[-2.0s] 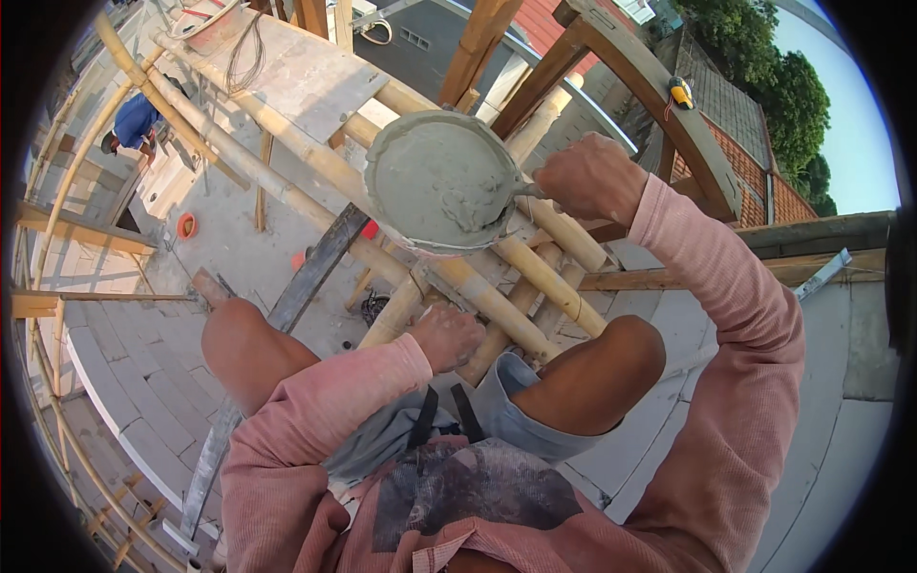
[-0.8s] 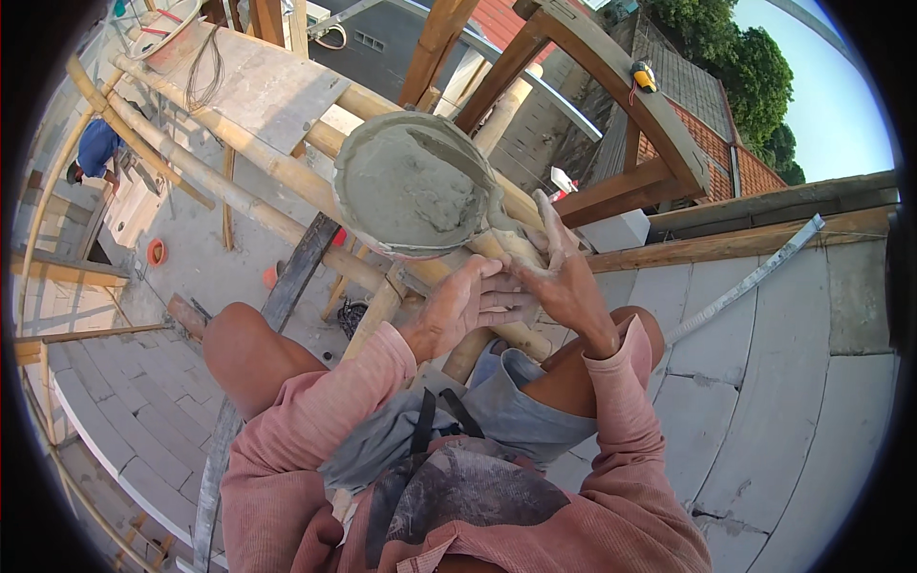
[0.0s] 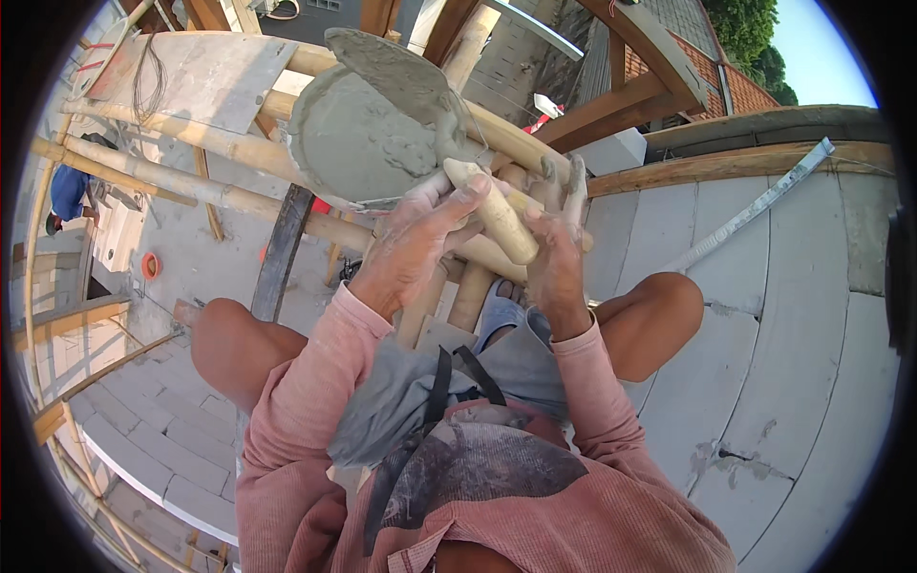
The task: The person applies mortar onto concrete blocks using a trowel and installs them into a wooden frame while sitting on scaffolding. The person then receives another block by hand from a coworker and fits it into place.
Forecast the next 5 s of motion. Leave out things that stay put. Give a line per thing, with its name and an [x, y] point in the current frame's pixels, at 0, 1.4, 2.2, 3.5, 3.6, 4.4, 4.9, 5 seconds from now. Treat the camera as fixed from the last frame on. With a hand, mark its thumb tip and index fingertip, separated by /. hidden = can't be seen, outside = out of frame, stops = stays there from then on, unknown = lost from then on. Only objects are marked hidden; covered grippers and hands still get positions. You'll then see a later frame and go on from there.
wooden-handled mortar trowel: [441, 122] [436, 134] [411, 92] [403, 82] [388, 100] [437, 57] [490, 70] [496, 91]
left hand: [481, 174]/[488, 172] [475, 201]/[465, 206] [480, 272]/[458, 276] [488, 280]/[463, 281] [491, 283]/[465, 282] [448, 284]/[420, 289] [272, 131]/[268, 133] [275, 128]/[265, 129]
right hand: [512, 217]/[564, 152] [523, 227]/[505, 219] [480, 135]/[473, 78] [500, 52]/[487, 83] [465, 64]/[459, 95] [493, 70]/[494, 79] [550, 49]/[567, 41] [547, 58]/[569, 45]

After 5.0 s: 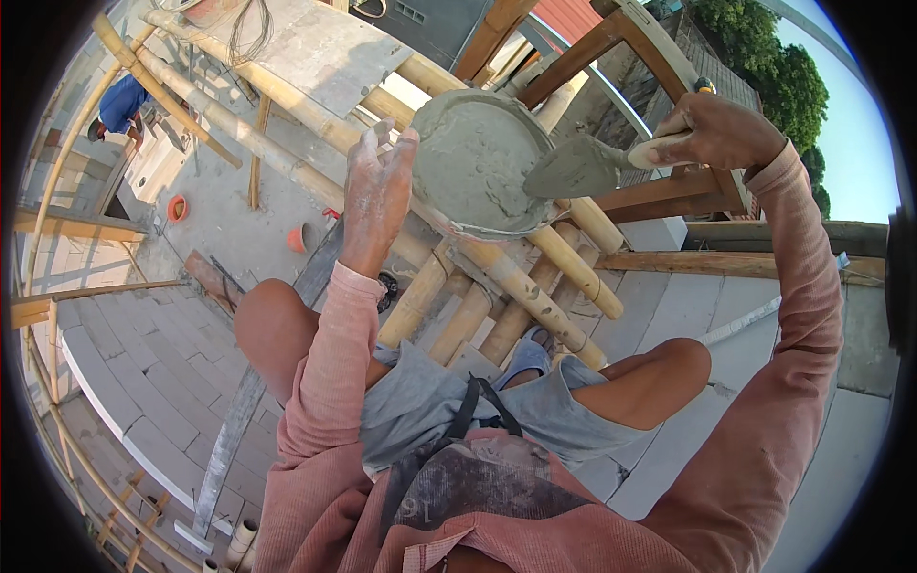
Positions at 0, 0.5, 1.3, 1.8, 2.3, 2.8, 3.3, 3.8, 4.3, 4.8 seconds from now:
wooden-handled mortar trowel: [602, 163] [563, 216] [598, 229] [690, 272] [695, 233] [681, 238] [690, 246] [684, 235] [684, 236] [671, 240]
left hand: [411, 127]/[386, 122] [403, 120]/[365, 114] [362, 109]/[333, 97] [657, 237]/[643, 237] [628, 238]/[635, 215] [655, 247]/[666, 233] [652, 255]/[659, 241] [641, 255]/[651, 240] [625, 253]/[633, 235] [629, 301]/[643, 276]
right hand: [653, 151]/[667, 142] [633, 212]/[624, 232] [630, 283]/[613, 279] [678, 307]/[666, 299] [681, 253]/[679, 249] [666, 255]/[671, 256] [676, 257]/[684, 263] [664, 246]/[671, 251] [673, 255]/[675, 255] [676, 270]/[662, 266]

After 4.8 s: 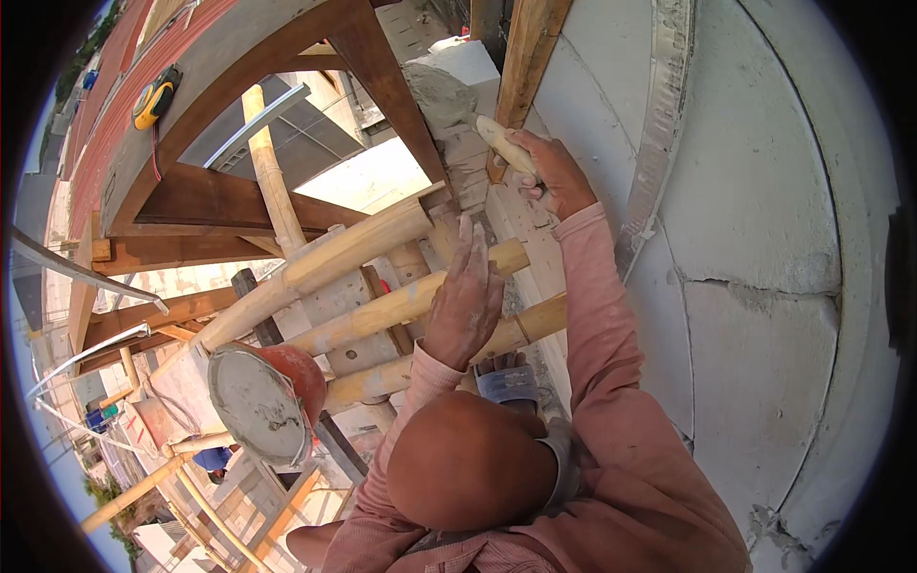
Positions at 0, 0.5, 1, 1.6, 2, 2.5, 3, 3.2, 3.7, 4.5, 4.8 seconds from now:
wooden-handled mortar trowel: [458, 112] [463, 95] [475, 95] [480, 114] [483, 196] [187, 400] [204, 335] [274, 330] [331, 393] [368, 346] [420, 368]
left hand: [493, 269]/[474, 219] [413, 435]/[416, 413] [395, 460]/[401, 442] [397, 494]/[403, 472] [245, 547]/[260, 510] [243, 466]/[236, 455] [310, 422]/[298, 418] [265, 452]/[254, 448] [247, 452]/[238, 451] stops
right hand: [512, 126]/[502, 138] [503, 101]/[496, 115] [520, 115]/[507, 125] [526, 133]/[517, 145] [583, 252]/[566, 251] [247, 474]/[241, 408] [254, 374]/[276, 354] [315, 350]/[335, 341] [359, 416]/[380, 393] [424, 385]/[410, 365] [471, 408]/[462, 392]

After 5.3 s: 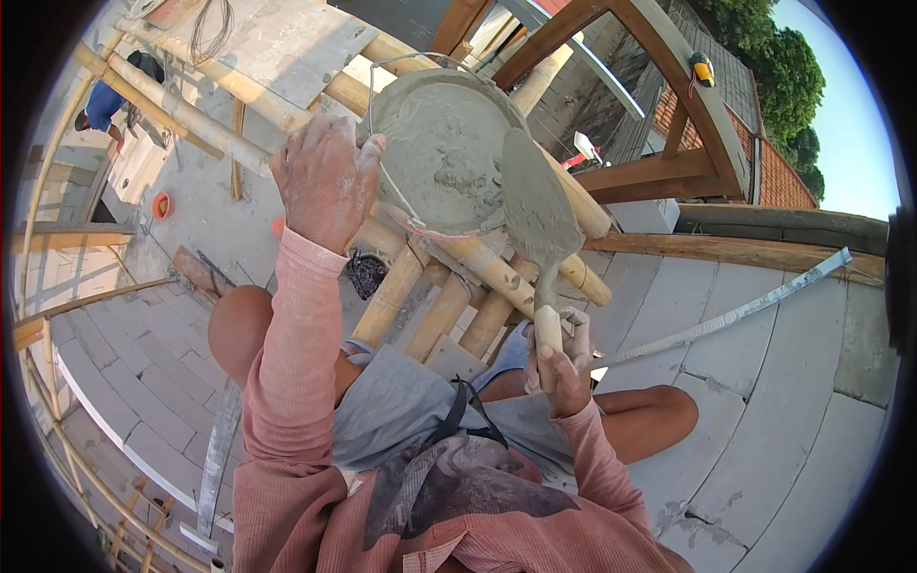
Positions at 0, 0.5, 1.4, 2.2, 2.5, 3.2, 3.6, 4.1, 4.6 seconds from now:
wooden-handled mortar trowel: [545, 241] [498, 270] [670, 146] [676, 145] [670, 140] [649, 129] [629, 119] [627, 118] [628, 83]
left hand: [378, 137]/[343, 123] [371, 144]/[342, 133] [304, 230]/[277, 214] [326, 291]/[317, 283] [362, 330]/[341, 331] [406, 350]/[394, 336] [437, 327]/[426, 315] [460, 322]/[462, 312] [566, 314]/[570, 303]
right hand: [538, 340]/[552, 311] [540, 327]/[529, 322] [704, 214]/[683, 214] [707, 223]/[694, 217] [702, 217]/[687, 211] [684, 205]/[667, 197] [669, 204]/[650, 198] [671, 202]/[653, 198] [661, 169]/[642, 162]

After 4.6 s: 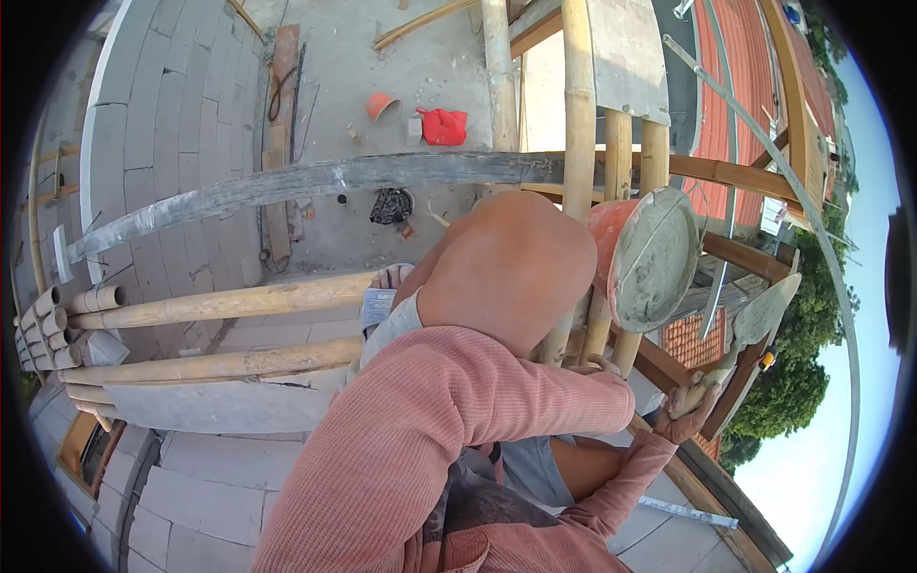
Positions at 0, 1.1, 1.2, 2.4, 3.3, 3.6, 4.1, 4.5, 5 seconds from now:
wooden-handled mortar trowel: [748, 329] [719, 321] [717, 321] [688, 307] [681, 311] [676, 317] [681, 329] [679, 325] [676, 314]
left hand: [592, 410]/[594, 403] [560, 408]/[565, 405] [554, 406]/[559, 403] [476, 336]/[489, 335] [458, 338]/[468, 326] [441, 330]/[449, 318] [405, 322]/[393, 300] [403, 346]/[393, 324] [440, 337]/[435, 328]
right hand: [716, 383]/[710, 370] [694, 384]/[688, 376] [691, 384]/[685, 376] [670, 368]/[665, 357] [663, 367]/[662, 352] [659, 373]/[654, 359] [658, 383]/[658, 374] [652, 385]/[655, 372] [647, 373]/[654, 362]

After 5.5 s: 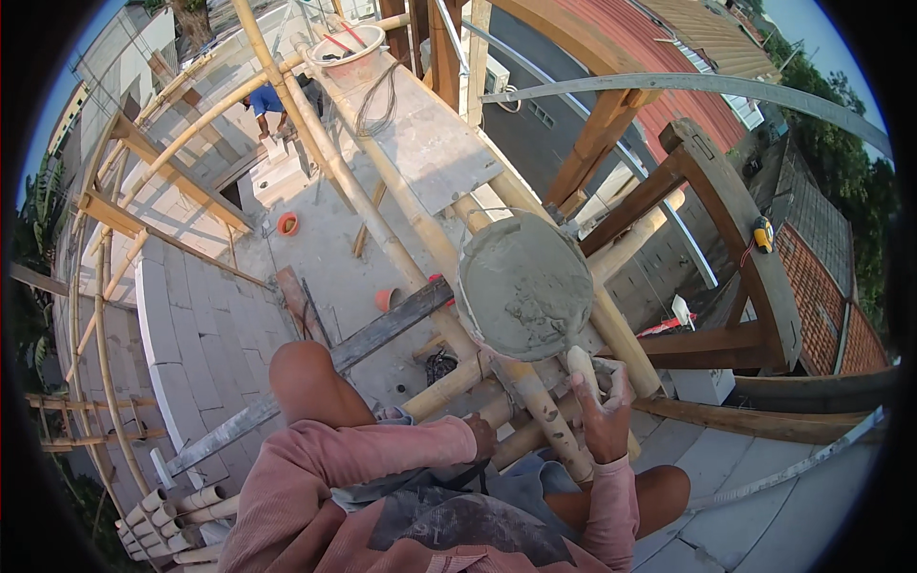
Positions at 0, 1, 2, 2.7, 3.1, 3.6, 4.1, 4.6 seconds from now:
wooden-handled mortar trowel: [562, 304] [563, 300] [565, 306] [560, 307] [555, 316] [547, 319] [549, 320] [547, 312]
left hand: [477, 449]/[476, 443] [477, 437]/[485, 431] [474, 436]/[481, 431] [467, 438]/[484, 434] [469, 443]/[471, 437] [467, 439]/[464, 433] stops
right hand: [576, 373]/[589, 361] [580, 368]/[590, 359] [580, 375]/[591, 364] [577, 378]/[592, 364] [564, 379]/[583, 363] [555, 381]/[579, 362] stops

